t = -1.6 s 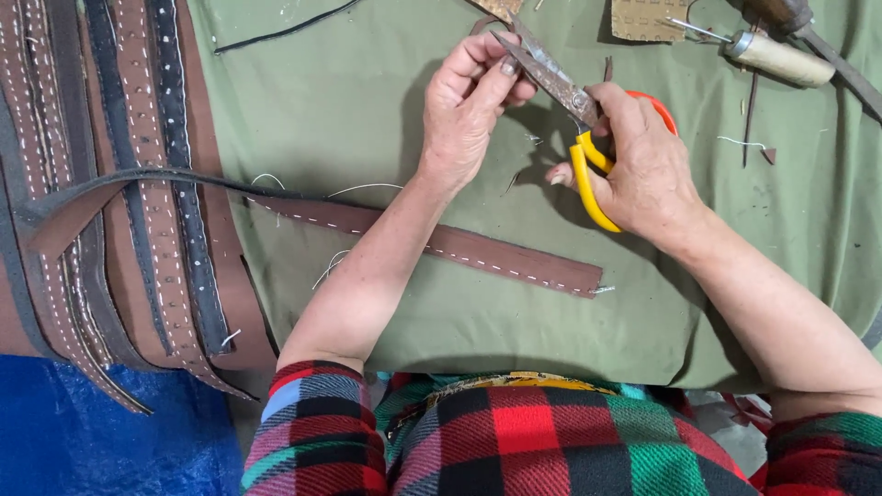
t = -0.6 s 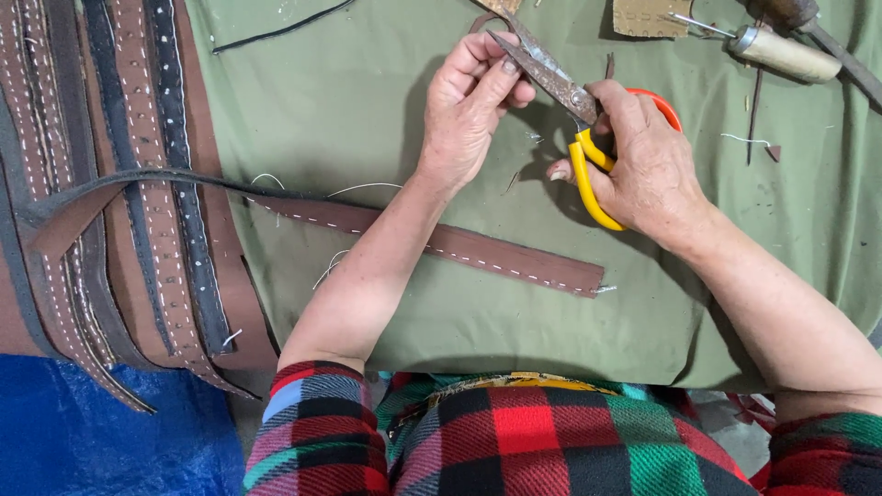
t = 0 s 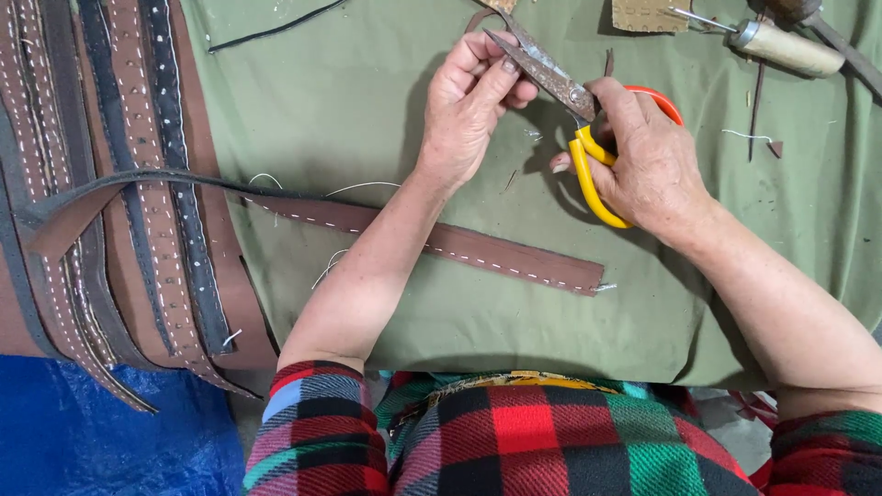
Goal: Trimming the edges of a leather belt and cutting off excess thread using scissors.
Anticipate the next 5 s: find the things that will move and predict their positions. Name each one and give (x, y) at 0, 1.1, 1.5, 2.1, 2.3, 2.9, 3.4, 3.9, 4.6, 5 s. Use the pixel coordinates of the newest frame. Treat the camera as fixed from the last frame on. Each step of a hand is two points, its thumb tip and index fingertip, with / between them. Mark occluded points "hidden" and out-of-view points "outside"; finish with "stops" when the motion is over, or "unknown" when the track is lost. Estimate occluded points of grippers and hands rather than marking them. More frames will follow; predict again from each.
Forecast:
scissors with yellow and orange handles: (583, 110) (588, 112) (595, 104) (606, 91) (590, 103) (587, 105) (595, 97) (592, 101) stops
right hand: (551, 163)/(590, 104) (572, 146)/(599, 120) (565, 152)/(596, 98) (564, 153)/(607, 88) (553, 163)/(589, 105) (552, 164)/(587, 103) (553, 158)/(595, 88) stops

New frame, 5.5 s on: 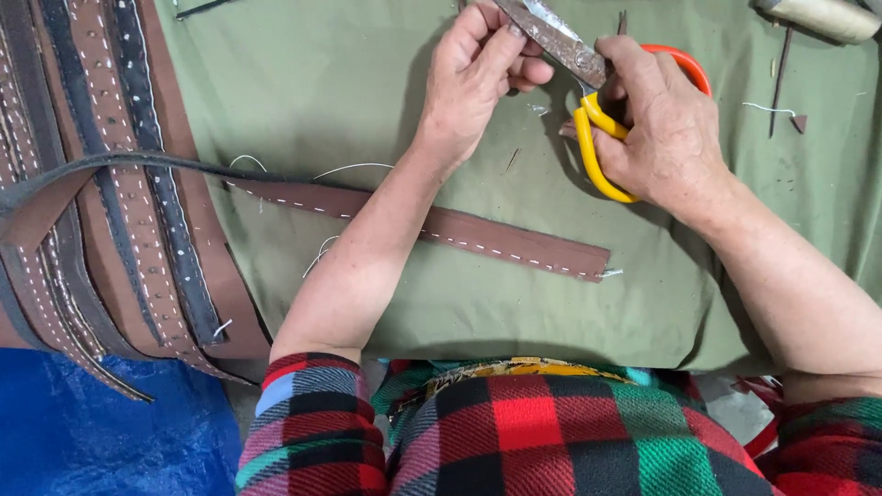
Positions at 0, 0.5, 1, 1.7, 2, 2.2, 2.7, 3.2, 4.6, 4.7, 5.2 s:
left hand: (518, 23)/(526, 29) (520, 29)/(523, 39) (522, 34)/(525, 39) (511, 24)/(518, 23) (512, 26)/(522, 27) (512, 26)/(521, 30) (514, 27)/(521, 31) (518, 28)/(520, 35) (518, 22)/(524, 20) (515, 23)/(525, 13) (504, 22)/(511, 0)
right hand: (575, 127)/(599, 54) (568, 130)/(598, 59) (584, 122)/(597, 57) (559, 149)/(599, 65) (557, 150)/(598, 66) (558, 148)/(597, 66) (560, 142)/(599, 70) (561, 140)/(602, 77) (563, 142)/(601, 93) (565, 135)/(605, 92) (548, 152)/(598, 85)

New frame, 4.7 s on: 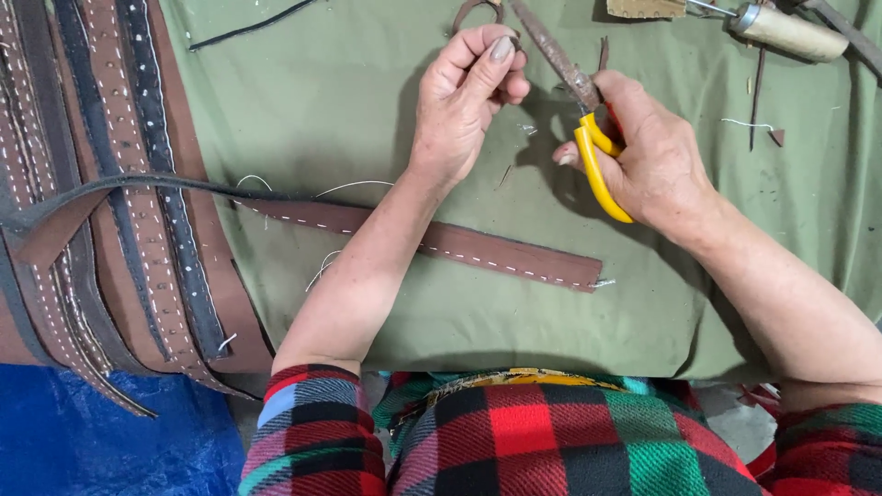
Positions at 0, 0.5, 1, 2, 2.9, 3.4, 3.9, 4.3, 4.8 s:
left hand: (504, 49)/(514, 40) (494, 48)/(500, 29) (502, 58)/(507, 47) (508, 58)/(512, 56) (503, 59)/(510, 54) (502, 57)/(507, 58) (502, 56)/(507, 55) (503, 57)/(510, 55) (500, 56)/(502, 52)
right hand: (555, 151)/(592, 110) (539, 168)/(585, 104) (538, 172)/(582, 96) (557, 154)/(592, 104) (541, 163)/(584, 104) (540, 168)/(580, 98) (551, 153)/(584, 108) (543, 162)/(583, 101) (543, 167)/(580, 92)

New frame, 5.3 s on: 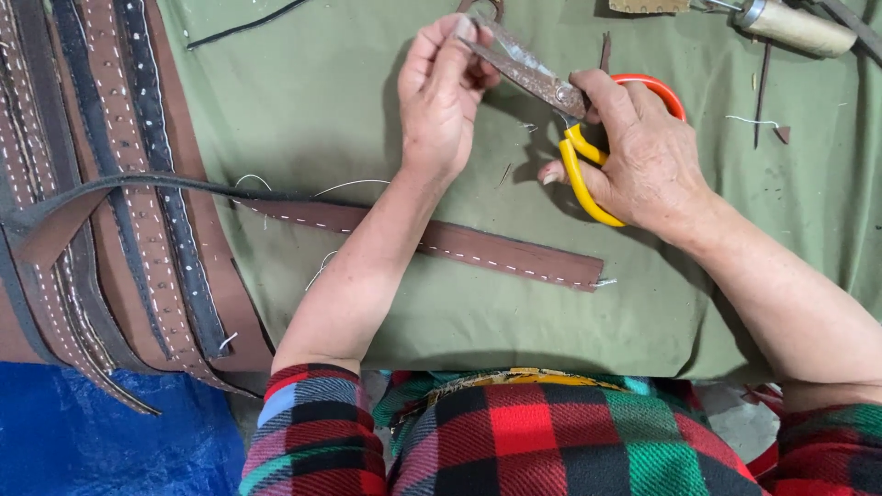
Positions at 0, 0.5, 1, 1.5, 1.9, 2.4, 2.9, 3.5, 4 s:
scissors with yellow and orange handles: (572, 107) (568, 108) (566, 108) (566, 108) (566, 109) (582, 100) (590, 89) (586, 90) (627, 37)
left hand: (465, 37)/(470, 26) (453, 31)/(441, 27) (466, 35)/(474, 36) (470, 35)/(480, 36) (477, 32)/(484, 37) (482, 35)/(487, 33) (483, 30)/(489, 31) (487, 33)/(487, 36) (508, 40)/(504, 44)
right hand: (538, 174)/(576, 85) (540, 162)/(576, 86) (563, 143)/(575, 85) (559, 146)/(575, 83) (558, 145)/(575, 82) (547, 155)/(584, 77) (556, 155)/(595, 65) (555, 144)/(596, 64) (626, 109)/(643, 34)

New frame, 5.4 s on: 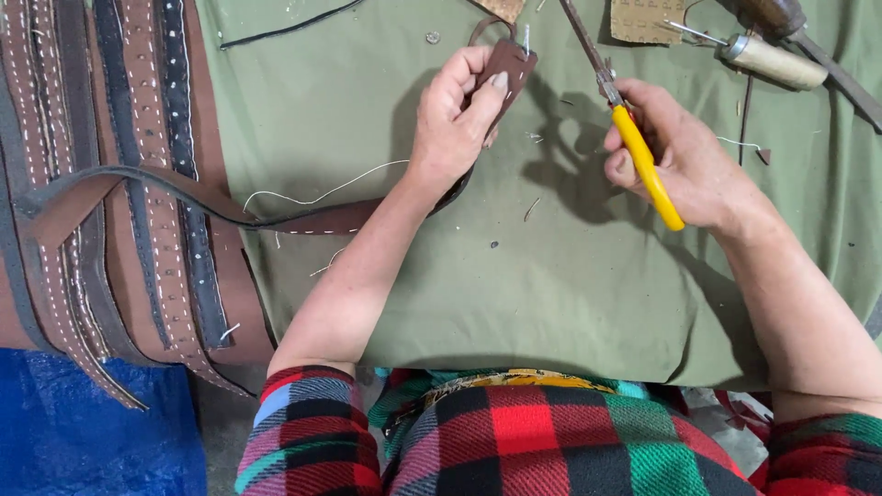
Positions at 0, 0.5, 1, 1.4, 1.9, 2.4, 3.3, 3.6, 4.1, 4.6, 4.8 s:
scissors with yellow and orange handles: (612, 96) (579, 120) (603, 101) (582, 118) (579, 122) (584, 118) (579, 126) stops
left hand: (501, 80)/(508, 71) (486, 64)/(486, 64) (505, 68)/(488, 65) (504, 72)/(503, 56) (498, 70)/(493, 78) (493, 67)/(491, 63) (509, 87)/(501, 97) (510, 85)/(500, 98) stops
right hand: (614, 161)/(604, 93) (554, 199)/(591, 99) (575, 178)/(607, 87) (555, 199)/(584, 105) (551, 197)/(583, 103) (556, 199)/(586, 105) (555, 194)/(577, 113) (558, 188)/(578, 111) (552, 192)/(580, 110) (554, 193)/(583, 108) (555, 185)/(581, 113)

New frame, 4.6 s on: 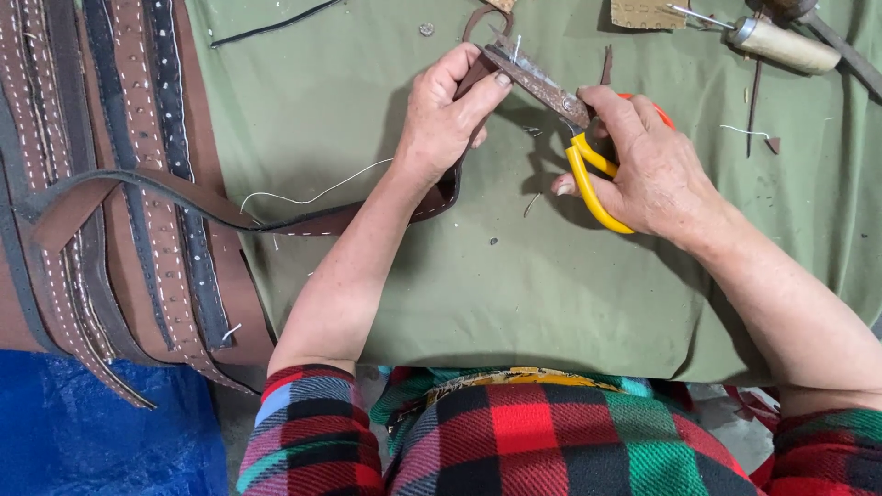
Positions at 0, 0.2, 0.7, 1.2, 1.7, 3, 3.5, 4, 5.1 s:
left hand: (506, 79)/(492, 92) (508, 81)/(490, 94) (508, 80)/(493, 93) (505, 84)/(497, 91) (506, 84)/(503, 90) (506, 81)/(510, 82) (506, 81)/(510, 82) (509, 88)/(513, 85) (506, 68)/(512, 74)
right hand: (554, 188)/(583, 99) (556, 179)/(581, 104) (550, 184)/(582, 101) (550, 182)/(582, 104) (549, 182)/(582, 101) (558, 171)/(582, 101) (551, 181)/(580, 101) (547, 191)/(583, 101) (558, 170)/(590, 96)

